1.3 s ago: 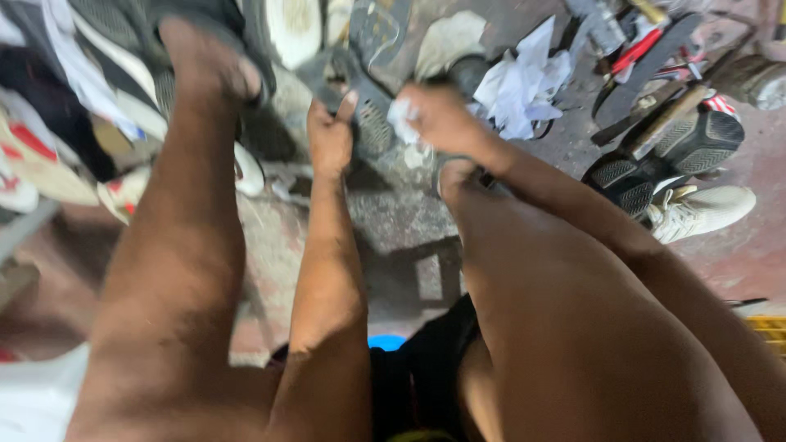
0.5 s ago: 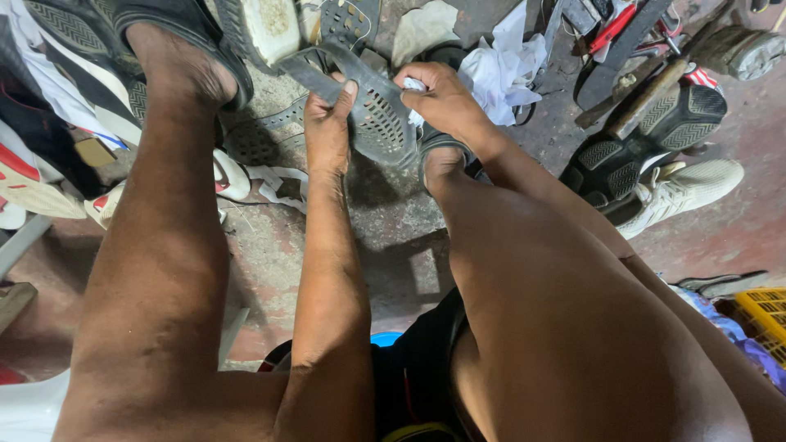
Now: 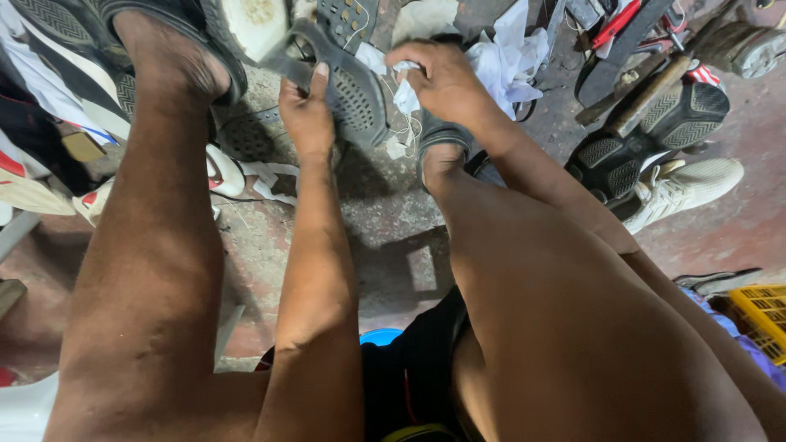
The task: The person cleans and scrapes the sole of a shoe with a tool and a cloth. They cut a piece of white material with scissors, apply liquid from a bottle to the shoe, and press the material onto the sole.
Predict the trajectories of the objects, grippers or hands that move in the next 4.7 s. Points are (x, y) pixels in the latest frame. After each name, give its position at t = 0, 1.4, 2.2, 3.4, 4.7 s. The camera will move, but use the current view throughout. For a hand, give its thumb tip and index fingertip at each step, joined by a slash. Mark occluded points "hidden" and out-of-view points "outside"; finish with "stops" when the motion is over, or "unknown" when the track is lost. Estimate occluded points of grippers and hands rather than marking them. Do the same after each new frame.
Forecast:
dark perforated rubber outsole: (334, 81) (347, 76) (377, 97) stops
small white wiping cloth: (405, 88) (376, 104) (428, 123) (511, 106) (622, 2)
left hand: (325, 67)/(318, 66) (357, 106)/(324, 106) (428, 118)/(416, 99) (484, 106)/(484, 95) outside
right hand: (408, 73)/(391, 61) (391, 108)/(378, 99) (433, 109)/(428, 107) (516, 96)/(510, 88) outside

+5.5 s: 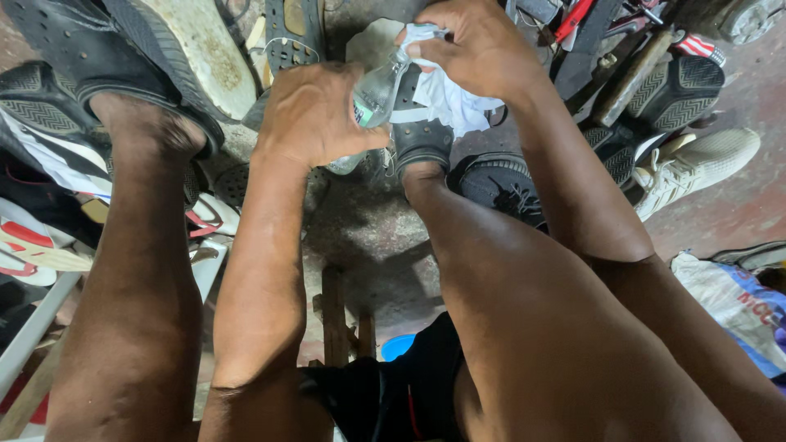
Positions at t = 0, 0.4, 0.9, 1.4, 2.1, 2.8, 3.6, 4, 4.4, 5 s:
dark perforated rubber outsole: (260, 110) (260, 110) (260, 110) (260, 110) (353, 134) (350, 138) (353, 139) (357, 134) (343, 121) (367, 135)
small white wiping cloth: (421, 39) (419, 41) (464, 16) (469, 78) (369, 117) (371, 126) (394, 157) (393, 182) (398, 176) (404, 182)
right hand: (413, 50)/(406, 40) (406, 51)/(408, 40) (478, 10)/(473, 22) (457, 79)/(451, 72) (370, 124)/(365, 111) (383, 123)/(367, 114) (400, 155)/(398, 149) (394, 178)/(393, 176) (400, 173)/(398, 169) (420, 195)/(404, 187)

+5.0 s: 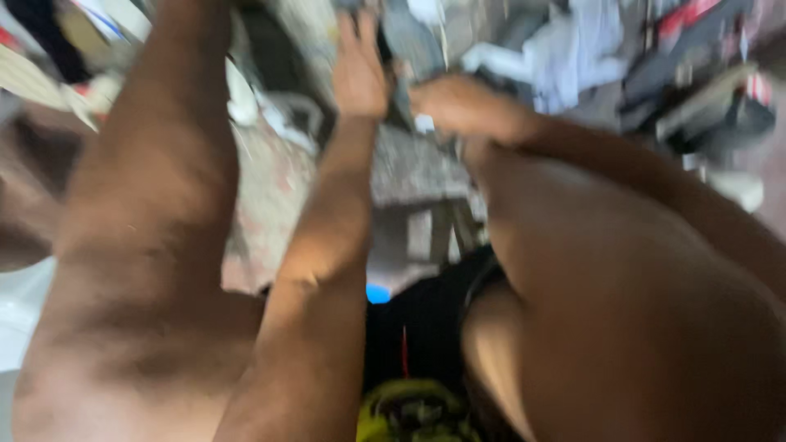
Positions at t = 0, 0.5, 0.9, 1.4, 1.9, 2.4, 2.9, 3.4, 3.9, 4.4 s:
dark perforated rubber outsole: (411, 49) (395, 66) (393, 59) (404, 79) (405, 37) (396, 33) (402, 30) (400, 23) (383, 49) (411, 82)
small white wiping cloth: (424, 122) (417, 61) (401, 47) (382, 52) (401, 109) (422, 121) (393, 104) (433, 119) (392, 56) (356, 39)
left hand: (397, 67)/(364, 4) (399, 82)/(362, 28) (388, 89)/(364, 29) (367, 72)/(372, 33) (360, 50)/(370, 20) (371, 57)/(367, 18) (369, 50)/(362, 20) (372, 39)/(366, 11) (357, 41)/(352, 45) (355, 45)/(344, 11)
right hand: (435, 140)/(422, 126) (429, 67)/(418, 57) (409, 52)/(401, 41) (396, 52)/(382, 37) (398, 95)/(395, 89) (427, 114)/(419, 110) (406, 102)/(397, 98) (443, 108)/(442, 103) (398, 61)/(388, 44) (374, 46)/(360, 28)

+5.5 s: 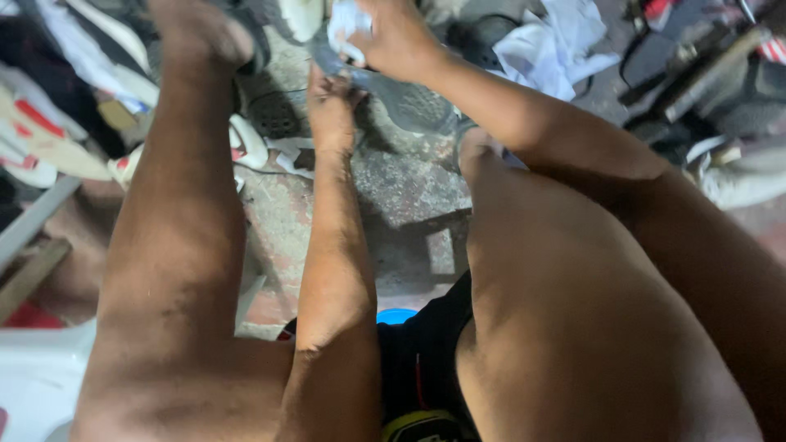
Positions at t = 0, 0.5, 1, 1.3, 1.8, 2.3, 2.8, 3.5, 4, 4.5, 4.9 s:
dark perforated rubber outsole: (393, 91) (407, 103) (387, 86) (403, 84) (384, 68) (393, 95) (394, 101) (396, 104) (393, 115) (384, 75) (388, 92)
small white wiping cloth: (349, 27) (331, 39) (392, 85) (408, 47) (400, 87) (378, 34) (368, 24) (353, 30) (341, 51) (430, 81) hidden
gray knit sneaker with white underside: (298, 17) (298, 17) (298, 17) (298, 17) (298, 17) (298, 17) (298, 17) (298, 17) (298, 17) outside outside
left hand: (347, 71)/(336, 44) (362, 82)/(347, 39) (346, 70)/(344, 41) (354, 66)/(352, 53) (341, 57)/(362, 36) (372, 65)/(374, 47) (357, 60)/(361, 51) (369, 74)/(370, 51) (367, 83)/(365, 64) outside outside
right hand: (350, 42)/(348, 32) (339, 49)/(329, 24) (398, 94)/(392, 80) (399, 74)/(398, 57) (409, 90)/(398, 72) (376, 43)/(379, 20) (365, 35)/(367, 17) (352, 34)/(346, 10) (363, 53)/(340, 36) (418, 99)/(416, 57) (405, 100)/(407, 81)

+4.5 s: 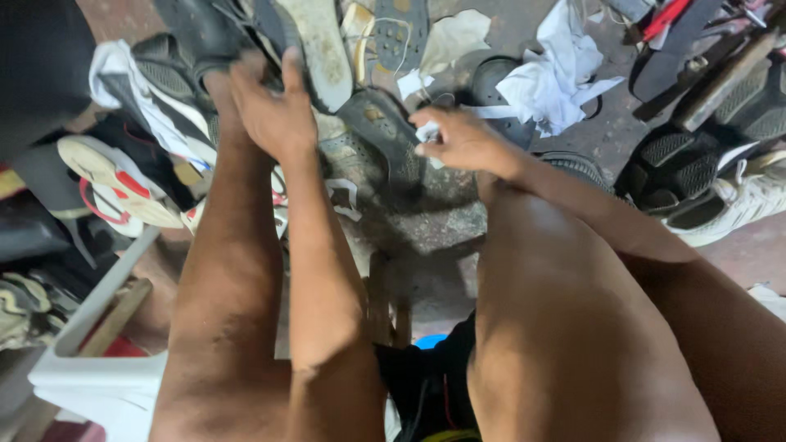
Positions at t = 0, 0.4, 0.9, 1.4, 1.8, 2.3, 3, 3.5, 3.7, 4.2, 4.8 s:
dark perforated rubber outsole: (388, 140) (396, 150) (420, 227) outside outside outside outside outside outside outside outside
gray knit sneaker with white underside: (309, 47) (309, 16) (158, 322) hidden hidden hidden hidden hidden hidden hidden hidden
left hand: (300, 63)/(260, 66) (309, 26)/(249, 14) (205, 208)/(178, 188) outside outside outside outside outside outside outside outside
right hand: (420, 155)/(414, 119) (411, 155)/(412, 138) (417, 201)/(407, 183) outside outside outside outside outside outside outside unknown

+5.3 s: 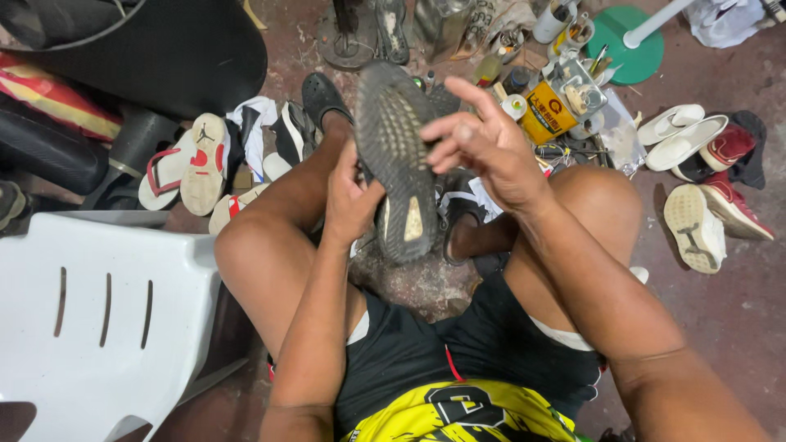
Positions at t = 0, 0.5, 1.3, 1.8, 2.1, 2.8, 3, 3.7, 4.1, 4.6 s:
dark perforated rubber outsole: (398, 162) (419, 167) (361, 235) (364, 215) (365, 204) (368, 185) (363, 197) hidden hidden hidden
gray knit sneaker with white underside: (368, 166) (431, 131) (374, 202) (326, 195) (349, 169) (366, 152) (358, 153) (326, 159) (323, 159) (348, 145)
left hand: (390, 173)/(381, 137) (344, 163)/(359, 118) (320, 164)/(324, 151) (199, 164)/(236, 144) (265, 138)/(273, 118) (282, 137)/(287, 122) (281, 137)/(279, 123) (229, 135)/(221, 103) (229, 133)/(219, 101) (402, 190)/(346, 154)
right hand: (467, 130)/(453, 80) (426, 173)/(436, 127) (387, 241)/(381, 162) (424, 211)/(395, 191) (410, 193)/(403, 147) (445, 134)/(420, 147) (446, 121)/(405, 141) (427, 194)/(393, 134) (430, 200)/(399, 139) (429, 183)/(409, 136)

